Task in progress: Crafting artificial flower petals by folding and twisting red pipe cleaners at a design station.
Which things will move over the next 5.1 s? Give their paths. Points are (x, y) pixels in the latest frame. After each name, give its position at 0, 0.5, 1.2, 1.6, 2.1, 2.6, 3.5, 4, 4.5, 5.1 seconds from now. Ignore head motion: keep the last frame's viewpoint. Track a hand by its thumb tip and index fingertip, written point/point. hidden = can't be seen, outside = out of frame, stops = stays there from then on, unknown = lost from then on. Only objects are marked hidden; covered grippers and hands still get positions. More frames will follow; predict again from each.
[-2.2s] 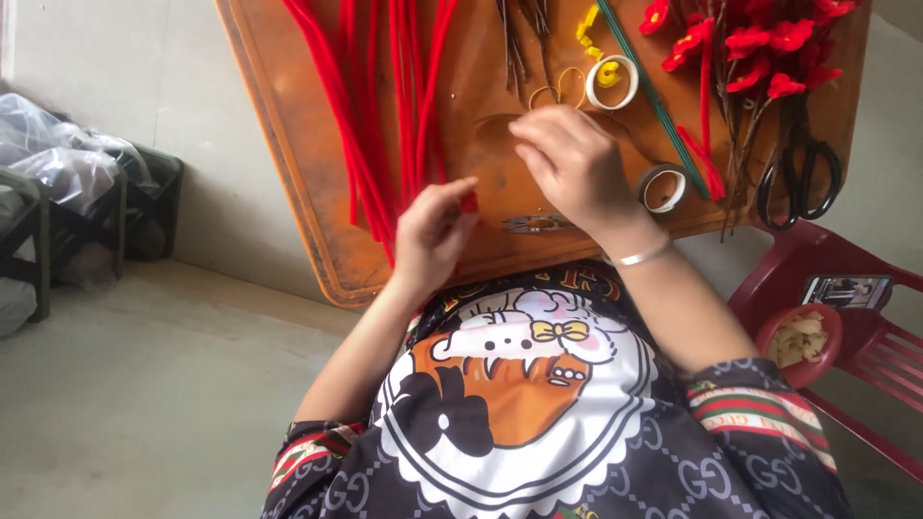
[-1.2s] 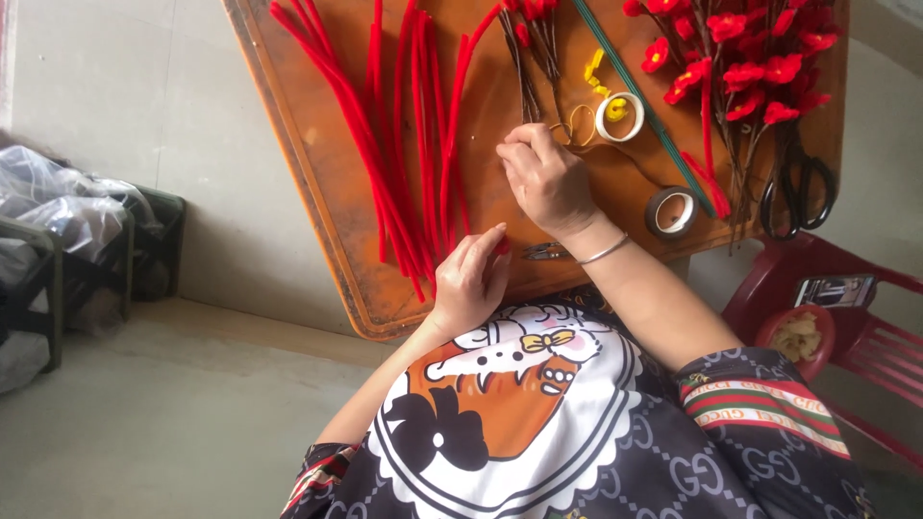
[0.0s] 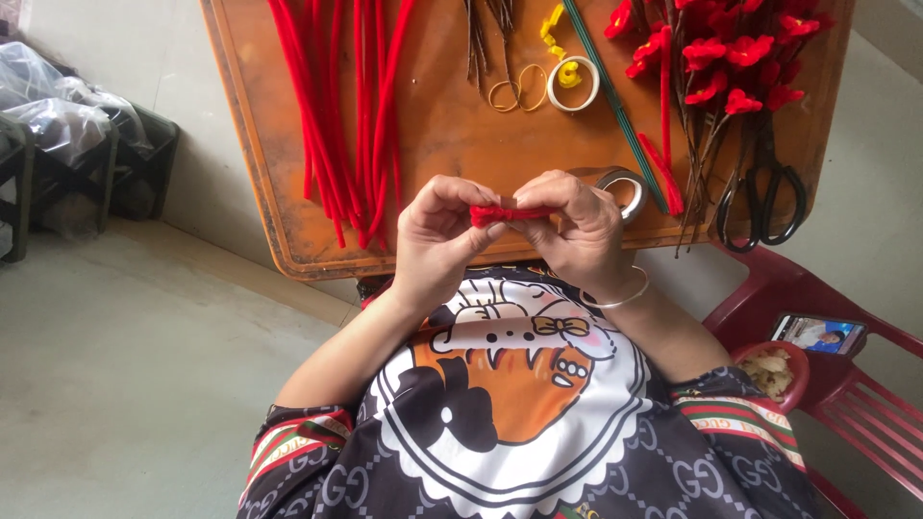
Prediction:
red pipe cleaner flower: (490, 216) (478, 198) (364, 111) (409, 185) (469, 204) (467, 206) (473, 195) (480, 188) (473, 172) (472, 165)
brown floral tape roll: (620, 193) (620, 193) (609, 200) (608, 204) (599, 180) stops
left hand: (505, 224)/(483, 203) (512, 215)/(496, 171) (375, 109)/(377, 115) (448, 191)/(429, 180) (499, 225)/(494, 197) (478, 218)/(489, 198) (495, 209)/(492, 196) (499, 203)/(494, 205) (487, 186)/(490, 186) (484, 181)/(485, 176)
right hand: (507, 216)/(515, 209) (508, 197)/(508, 196) (588, 215)/(601, 201) (561, 205)/(564, 187) (492, 210)/(493, 190) (493, 209)/(494, 195) (495, 198)/(494, 195) (505, 196)/(496, 194) (502, 191)/(482, 191) (490, 171)/(493, 172)

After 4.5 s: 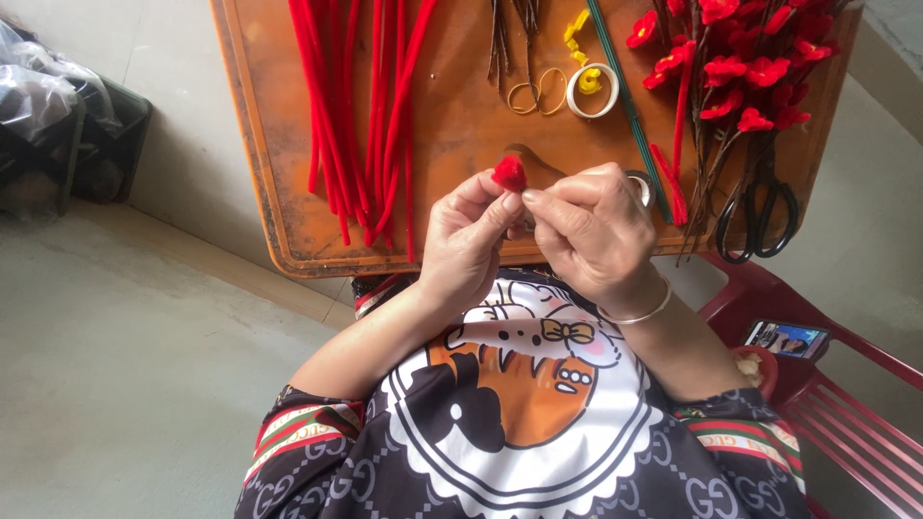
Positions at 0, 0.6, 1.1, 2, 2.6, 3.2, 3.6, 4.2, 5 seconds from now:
red pipe cleaner flower: (509, 176) (506, 168) (510, 159) (498, 161) (496, 164) (495, 163) (499, 162) (494, 168) (490, 168)
left hand: (519, 191)/(521, 191) (516, 185)/(516, 180) (518, 180)/(519, 181) (506, 174)/(501, 181) (506, 173)/(505, 174) (507, 170)/(506, 176) (510, 172)/(509, 176) (507, 171)/(502, 177) (502, 175)/(499, 175)
right hand: (543, 198)/(523, 198) (527, 176)/(530, 178) (527, 176)/(532, 177) (525, 174)/(521, 181) (521, 171)/(524, 164) (526, 160)/(523, 164) (525, 178)/(526, 176) (525, 164)/(521, 168) (511, 174)/(514, 179)

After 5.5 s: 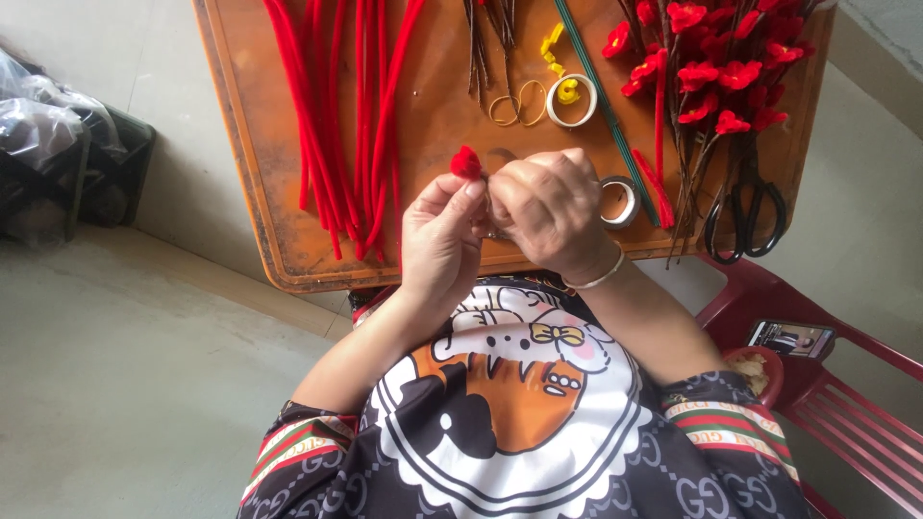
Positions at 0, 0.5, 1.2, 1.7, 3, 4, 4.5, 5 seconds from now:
red pipe cleaner flower: (466, 163) (499, 186) (507, 171) (516, 194) (539, 218) (526, 211) (526, 198) (529, 207)
left hand: (474, 180)/(475, 181) (503, 203)/(501, 207) (496, 199)/(494, 187) (496, 206)/(500, 196) (513, 225)/(512, 220) (507, 213)/(513, 206) stops
right hand: (492, 183)/(489, 181) (494, 201)/(507, 182) (502, 182)/(503, 177) (496, 203)/(512, 202) (500, 236)/(531, 223) (503, 223)/(519, 213) (496, 220)/(509, 210) (496, 224)/(525, 217)

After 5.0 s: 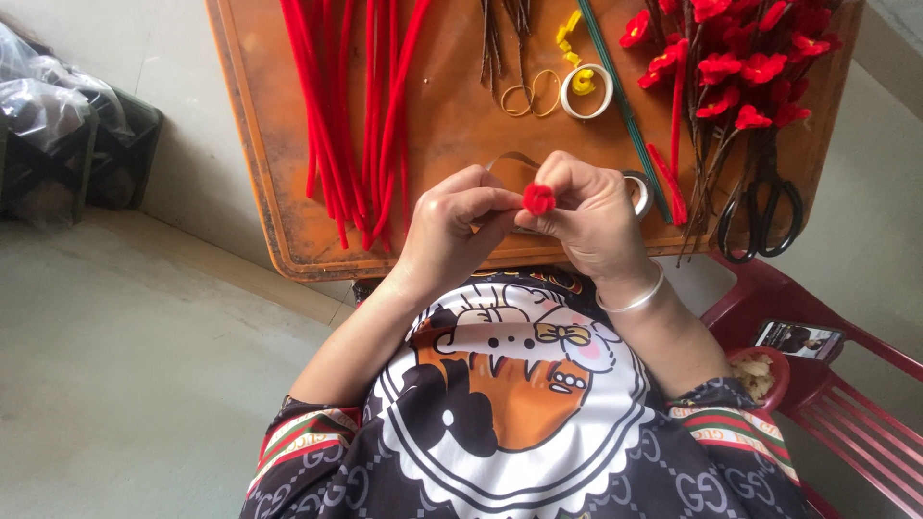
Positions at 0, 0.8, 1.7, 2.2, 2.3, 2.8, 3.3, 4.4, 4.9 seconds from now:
red pipe cleaner flower: (538, 200) (539, 197) (550, 189) (549, 184) (550, 192) (549, 179) (552, 185) (431, 103) (457, 115)
small metal thread snips: hidden hidden hidden hidden hidden hidden hidden (511, 228) (505, 204)
left hand: (517, 210)/(520, 204) (515, 214)/(517, 212) (529, 221)/(530, 217) (529, 217)/(529, 211) (526, 216)/(528, 208) (524, 214)/(523, 207) (531, 224)/(531, 218) (459, 158)/(462, 159) (477, 165)/(477, 167)
right hand: (504, 217)/(534, 210) (503, 215)/(529, 210) (527, 210)/(524, 200) (525, 212)/(519, 186) (517, 207)/(516, 199) (506, 208)/(516, 204) (515, 210)/(515, 210) (517, 224)/(508, 215) (496, 206)/(486, 181)

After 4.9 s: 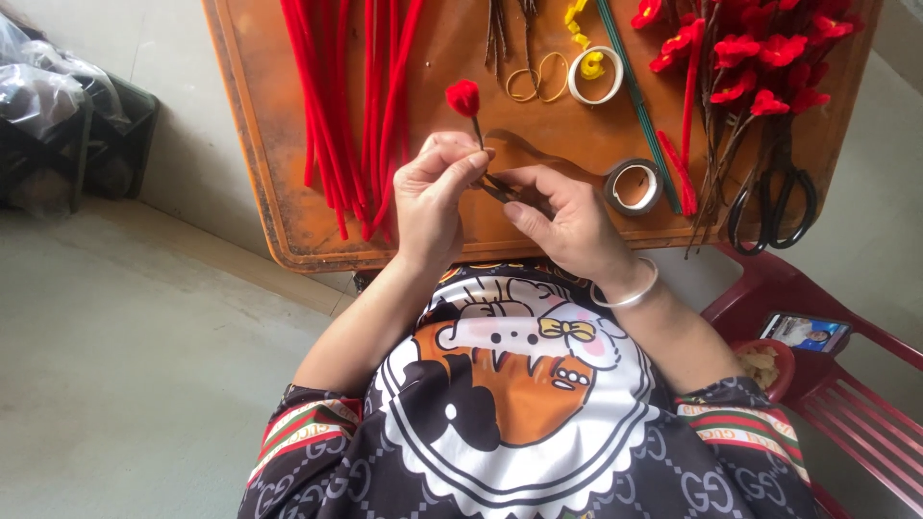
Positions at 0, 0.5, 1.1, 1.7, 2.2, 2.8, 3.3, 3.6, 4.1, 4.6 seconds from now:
red pipe cleaner flower: (463, 99) (447, 91) (553, 179) (567, 173) (572, 165) (573, 171) (583, 163) (588, 165) (589, 181) (562, 172)
small metal thread snips: (512, 193) (516, 190) hidden hidden hidden hidden hidden (544, 209) stops
left hand: (483, 153)/(483, 155) (468, 143)/(469, 145) (528, 232)/(530, 224) (535, 224)/(541, 221) (539, 218)/(543, 219) (541, 216)/(544, 216) (542, 212)/(547, 216) (542, 208)/(548, 213) (538, 213)/(546, 217) (509, 192)/(518, 201)
right hand: (502, 196)/(493, 170) (505, 197)/(504, 170) (534, 200)/(534, 198) (546, 199)/(543, 185) (549, 200)/(553, 186) (543, 200)/(554, 192) (539, 195)/(549, 194) (543, 194)/(538, 193) (540, 202)/(539, 193) (506, 183)/(512, 175)

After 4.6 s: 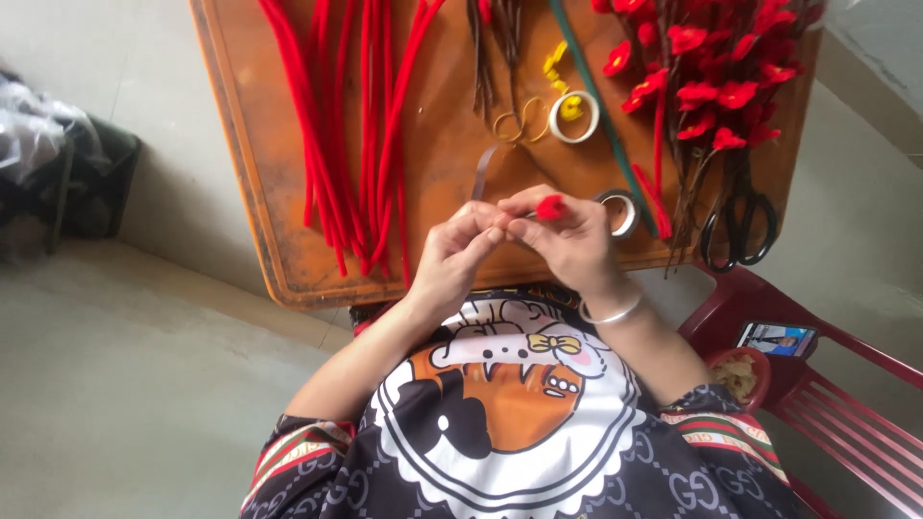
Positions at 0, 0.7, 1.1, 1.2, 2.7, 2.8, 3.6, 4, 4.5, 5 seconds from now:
red pipe cleaner flower: (551, 209) (512, 245) (530, 241) (529, 242) (530, 277) (519, 258) (529, 257) (523, 252) (521, 241) (523, 259)
left hand: (502, 228)/(511, 236) (527, 254)/(522, 229) (529, 253)/(530, 231) (526, 252)/(527, 231) (525, 278)/(521, 271) (515, 260)/(513, 251) (526, 267)/(521, 251) (517, 258)/(515, 248) (521, 251)/(517, 235) (526, 263)/(521, 253)
right hand: (501, 221)/(506, 214) (535, 240)/(535, 226) (540, 253)/(535, 245) (534, 250)/(535, 243) (543, 258)/(543, 261) (546, 254)/(545, 247) (543, 252)/(539, 249) (542, 245)/(539, 235) (533, 245)/(536, 239) (535, 249)/(535, 248)

